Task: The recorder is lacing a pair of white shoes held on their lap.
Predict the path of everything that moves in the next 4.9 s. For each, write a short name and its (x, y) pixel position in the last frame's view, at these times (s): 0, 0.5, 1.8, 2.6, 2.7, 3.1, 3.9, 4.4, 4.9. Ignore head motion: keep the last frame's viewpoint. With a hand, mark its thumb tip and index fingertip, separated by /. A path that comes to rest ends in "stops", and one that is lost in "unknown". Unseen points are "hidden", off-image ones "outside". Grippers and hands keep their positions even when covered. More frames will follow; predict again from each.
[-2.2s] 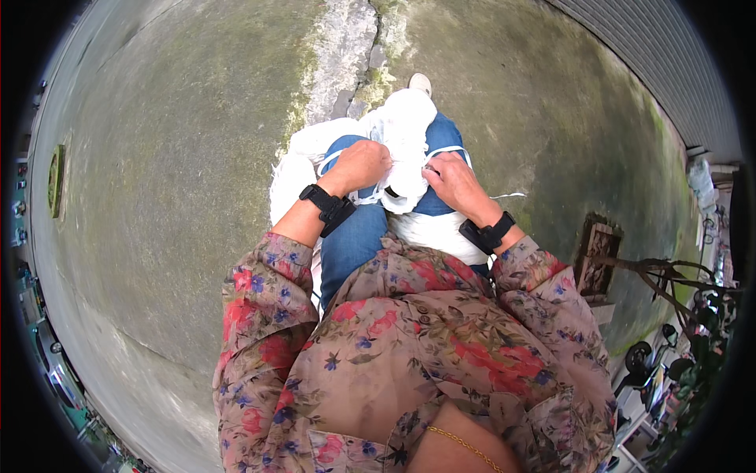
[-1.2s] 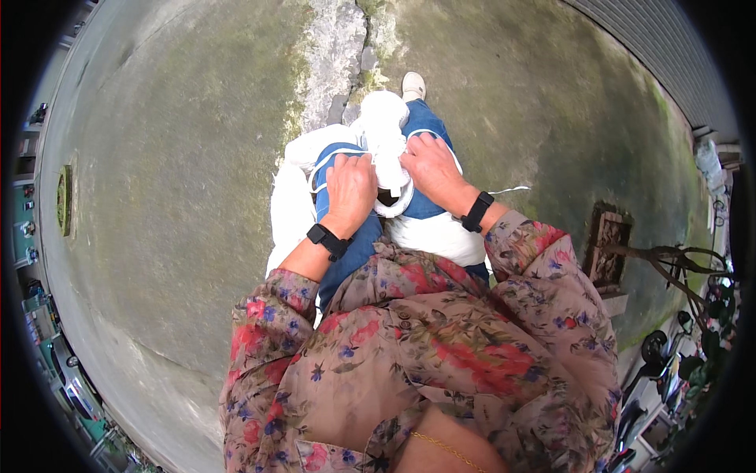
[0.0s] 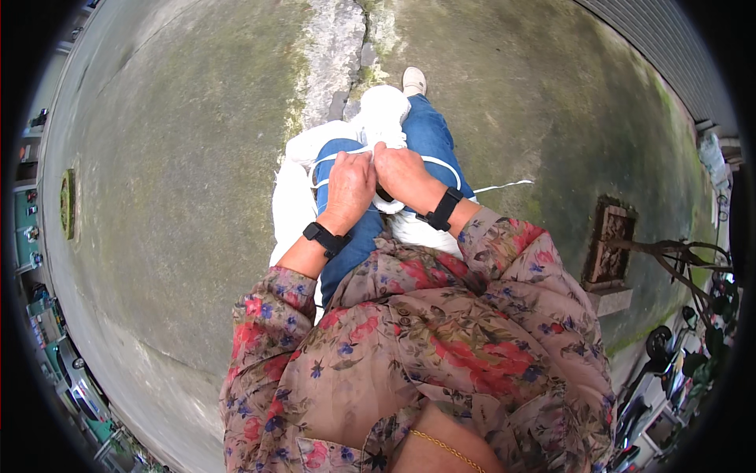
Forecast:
white shoe upper: (384, 136) (387, 150) (395, 162) (387, 148) stops
white shoelace: (396, 154) (399, 140) (429, 123) (391, 159) (391, 158) (384, 154) (390, 156) stops
left hand: (370, 166)/(369, 155) (349, 146)/(347, 139) (416, 168)/(420, 166) (353, 172)/(357, 168) (359, 175)/(362, 172) (354, 173)/(353, 171) (364, 169)/(367, 169) (376, 176)/(368, 175) (379, 174)/(378, 169)
right hand: (381, 165)/(385, 160) (456, 104)/(453, 122) (492, 87)/(457, 94) (422, 173)/(425, 178) (422, 166)/(425, 169) (417, 170)/(417, 172) (418, 167)/(426, 169) (414, 173)/(422, 171) (413, 172)/(412, 168)

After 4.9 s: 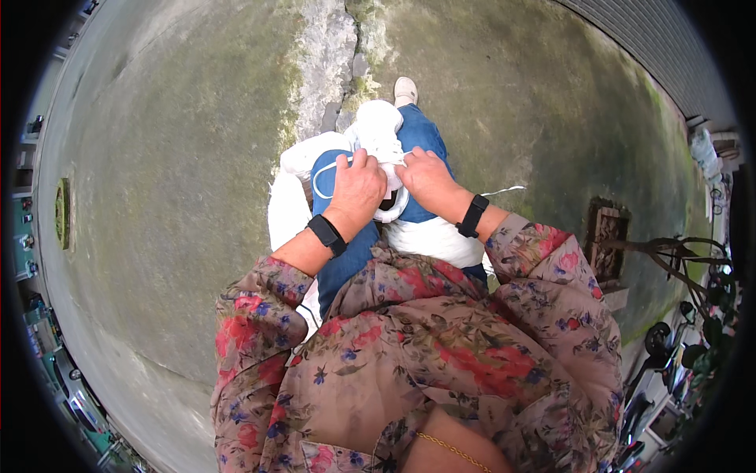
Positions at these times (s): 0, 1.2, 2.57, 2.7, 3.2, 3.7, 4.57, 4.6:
white shoe upper: (383, 154) (365, 152) (365, 152) (365, 152) (365, 152) (365, 152) hidden hidden
white shoe upper: hidden hidden (281, 232) (287, 226) (382, 152) (374, 135) (379, 149) (382, 149)
white shoelace: (384, 161) (369, 168) (369, 168) (369, 168) hidden hidden hidden hidden
left hand: (373, 183)/(373, 178) (273, 216)/(260, 215) (254, 220)/(266, 213) (301, 223)/(310, 221) (306, 193)/(300, 175) (350, 180)/(349, 165) (357, 204)/(359, 180) (358, 202)/(360, 176)
right hand: (407, 180)/(406, 176) (463, 144)/(466, 133) (298, 199)/(302, 205) (314, 191)/(315, 199) (418, 131)/(404, 128) (421, 119)/(404, 123) (400, 145)/(387, 137) (402, 147)/(388, 139)

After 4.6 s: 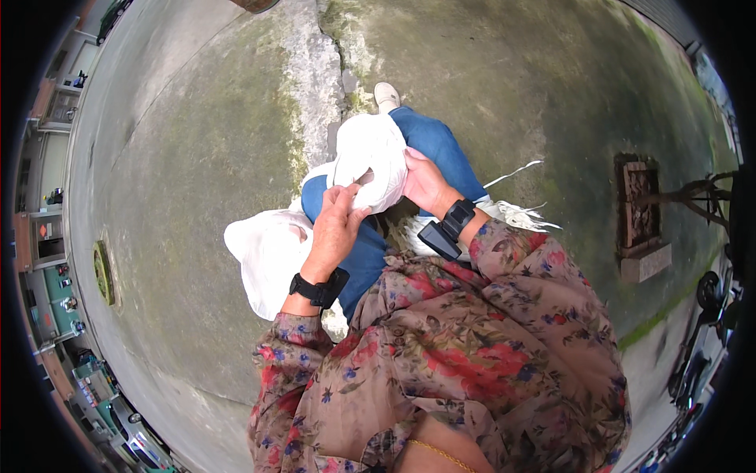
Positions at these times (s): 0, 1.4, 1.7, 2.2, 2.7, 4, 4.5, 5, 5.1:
white shoe upper: (370, 160) (374, 177) (374, 176) (370, 175) (370, 175) (381, 181) stops
white shoelace: hidden hidden hidden (446, 201) (417, 154) (402, 158) (394, 156) (387, 157) (387, 158)
left hand: (366, 214)/(362, 189) (371, 206)/(364, 207) (388, 205)/(386, 205) (445, 210)/(439, 210) (316, 217)/(324, 221) (375, 163)/(361, 156) stops
right hand: (400, 150)/(386, 145) (401, 194)/(406, 180) (449, 201)/(445, 193) (453, 194)/(455, 193) (520, 105)/(522, 107) (397, 160)/(398, 153) (399, 155)/(400, 154) (392, 155)/(394, 155) (392, 154)/(394, 155)

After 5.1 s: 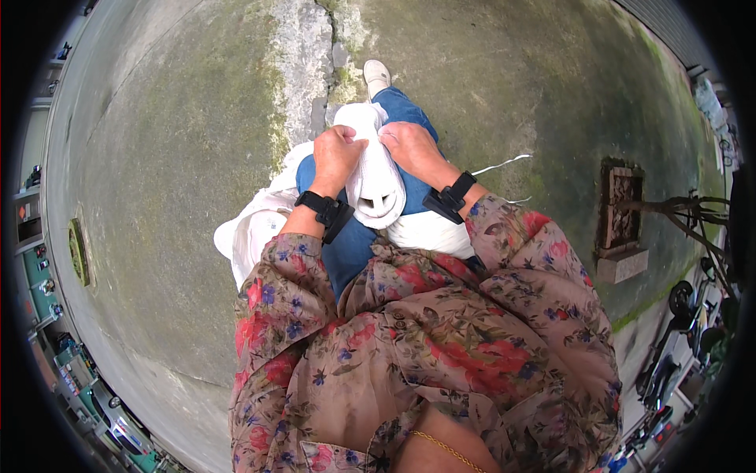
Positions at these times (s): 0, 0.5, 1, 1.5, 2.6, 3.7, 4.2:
white shoelace: (378, 141) (374, 140) (367, 135) (367, 140) (380, 138) (357, 147) (372, 139)
left hand: (365, 143)/(351, 136) (364, 151)/(349, 142) (356, 149)/(349, 137) (339, 140)/(337, 138) (316, 146)/(319, 146) (341, 164)/(342, 173) (345, 142)/(343, 144)
right hand: (384, 137)/(386, 139) (380, 136)/(379, 136) (372, 136)/(369, 126) (373, 140)/(373, 126) (420, 145)/(420, 143) (376, 154)/(387, 147) (384, 150)/(387, 143)

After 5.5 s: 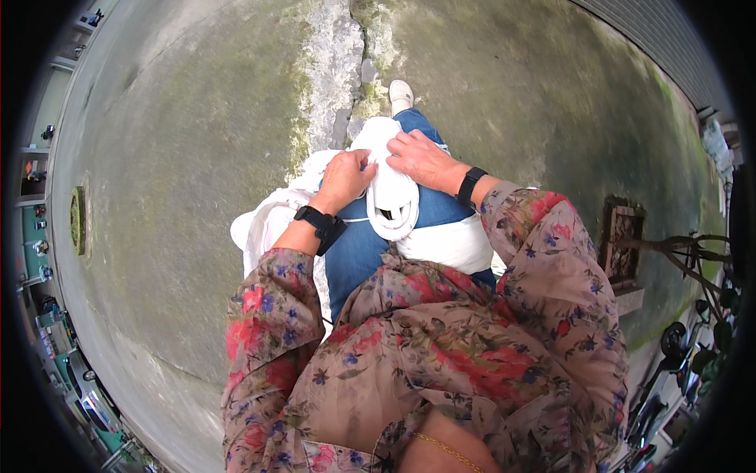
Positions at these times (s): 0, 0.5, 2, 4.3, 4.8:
white shoelace: (380, 160) (420, 142) (410, 151) hidden hidden
left hand: (372, 168)/(367, 158) (373, 166)/(368, 161) (393, 166)/(394, 165) (392, 142)/(403, 129) (377, 131)/(380, 120)
right hand: (403, 166)/(399, 162) (384, 161)/(390, 157) (412, 158)/(401, 157) unknown

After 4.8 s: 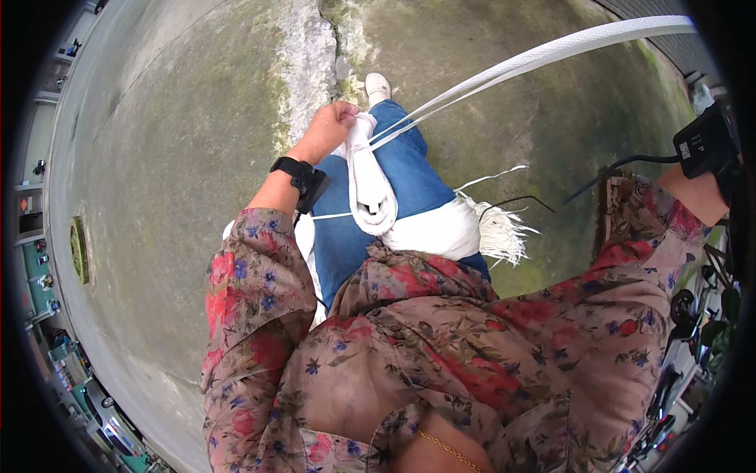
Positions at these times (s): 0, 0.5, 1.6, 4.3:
white shoelace: hidden (409, 59) (356, 157) (496, 95)
left hand: (351, 126)/(355, 115) (275, 98)/(290, 110) (336, 174)/(338, 174) (361, 127)/(362, 121)

